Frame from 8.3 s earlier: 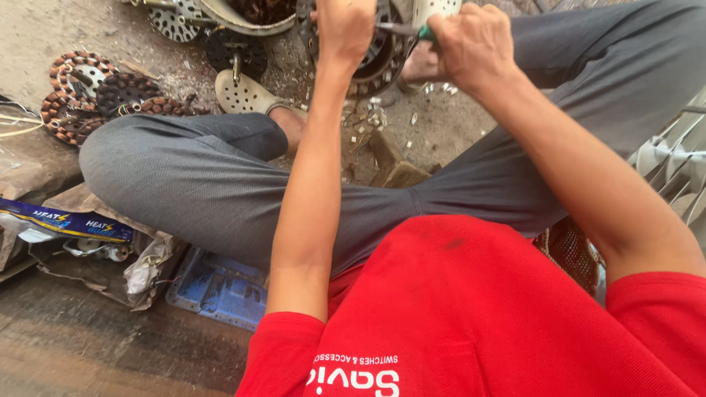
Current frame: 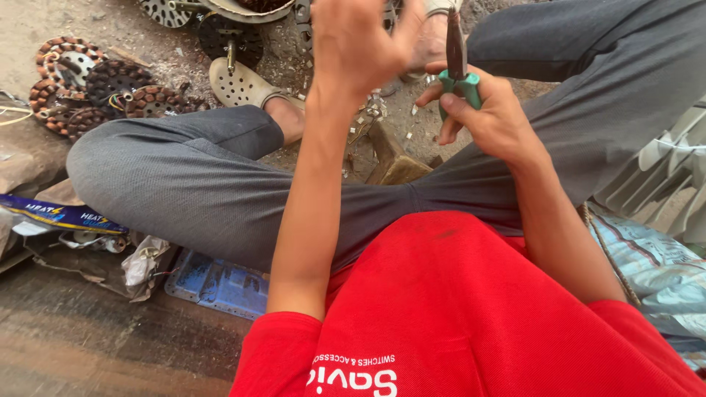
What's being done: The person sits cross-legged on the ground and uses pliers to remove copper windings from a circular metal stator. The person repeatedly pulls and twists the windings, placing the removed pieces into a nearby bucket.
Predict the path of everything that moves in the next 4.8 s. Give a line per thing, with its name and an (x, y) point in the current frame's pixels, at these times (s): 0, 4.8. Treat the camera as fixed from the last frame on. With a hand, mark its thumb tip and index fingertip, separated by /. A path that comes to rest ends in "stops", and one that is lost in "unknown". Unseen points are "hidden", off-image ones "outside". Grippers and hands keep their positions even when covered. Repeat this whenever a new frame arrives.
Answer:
green-handled pliers: (457, 73) (403, 40)
round metal stator with copper windings: (342, 22) (357, 31)
right hand: (445, 99)/(431, 77) (419, 73)/(432, 76)

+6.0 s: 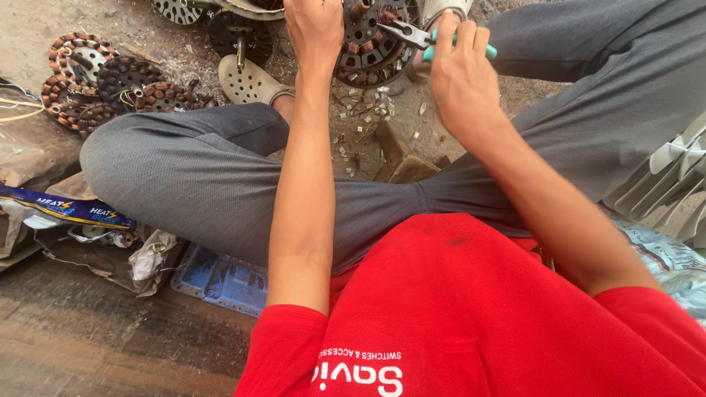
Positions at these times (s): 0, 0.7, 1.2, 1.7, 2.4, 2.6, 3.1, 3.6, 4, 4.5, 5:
green-handled pliers: (428, 41) (424, 87) (462, 83) (442, 71) (463, 41) (431, 61) (432, 59) (419, 78) (425, 69) (429, 52) (415, 51)
round metal stator with copper windings: (364, 24) (361, 14) outside outside outside outside outside outside outside outside (363, 2)
small copper wire coil: (387, 18) (396, 33) (446, 16) hidden hidden hidden hidden hidden hidden hidden hidden
left hand: outside outside (422, 1)/outside outside outside outside outside outside outside outside outside
right hand: (450, 73)/(456, 14) (429, 93)/(405, 102) (465, 112)/(425, 101) (438, 108)/(405, 71) (435, 29)/outside (428, 75)/(445, 46) (432, 82)/(423, 66) (420, 112)/(406, 94) (428, 103)/(424, 96) (439, 66)/(433, 50) (417, 63)/(420, 49)

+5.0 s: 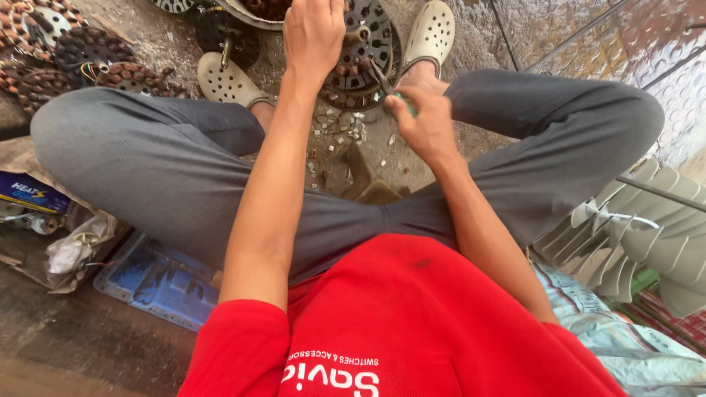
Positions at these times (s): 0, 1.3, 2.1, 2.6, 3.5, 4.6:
green-handled pliers: (390, 92) (387, 94) (379, 93) (381, 97) (380, 92) (382, 115)
round metal stator with copper windings: (355, 42) (345, 33) (343, 31) (346, 35) (333, 34) (336, 37)
left hand: outside/(336, 1) outside outside (360, 0)/outside outside outside/(354, 27)
right hand: (391, 102)/(395, 90) (384, 129)/(402, 79) (381, 127)/(359, 102) (373, 115)/(355, 101) (376, 117)/(388, 86) (384, 135)/(389, 123)

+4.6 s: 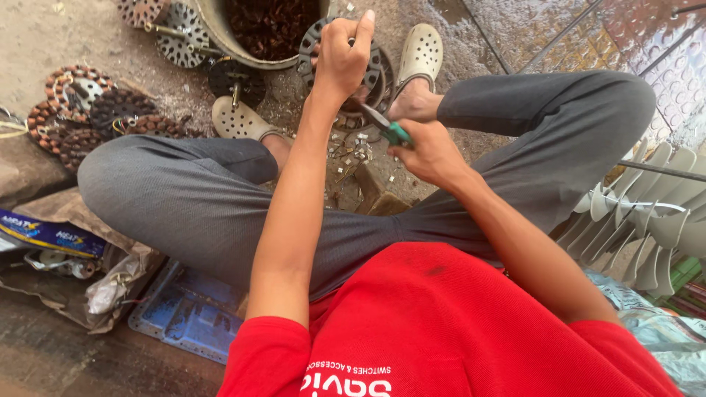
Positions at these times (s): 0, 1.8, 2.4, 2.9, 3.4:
green-handled pliers: (388, 128) (392, 145) (394, 142) (391, 138) (382, 140)
round metal stator with copper windings: (339, 60) (360, 77) (359, 80) (357, 83) (353, 86)
left hand: (365, 13)/(354, 53) (350, 66)/(357, 45) (339, 39)/(330, 41) (343, 48)/(334, 58) (332, 53)/(323, 61)
right hand: (393, 147)/(396, 135) (399, 163)/(390, 158) (399, 161)/(397, 151) (399, 151)/(395, 134) (387, 153)/(386, 128)

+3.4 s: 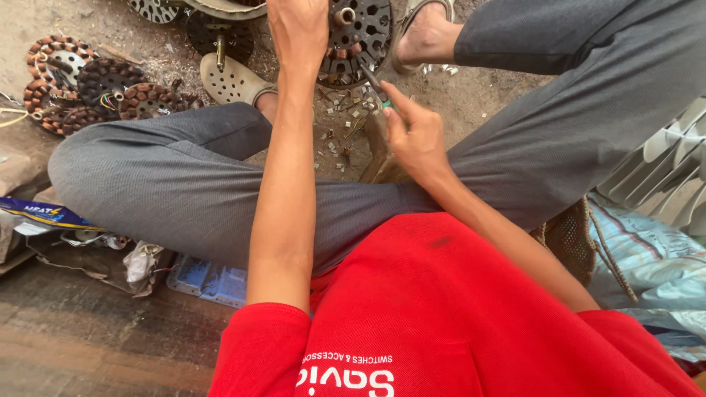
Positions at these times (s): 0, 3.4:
right hand: (388, 109)/(385, 79) (378, 108)/(350, 95)

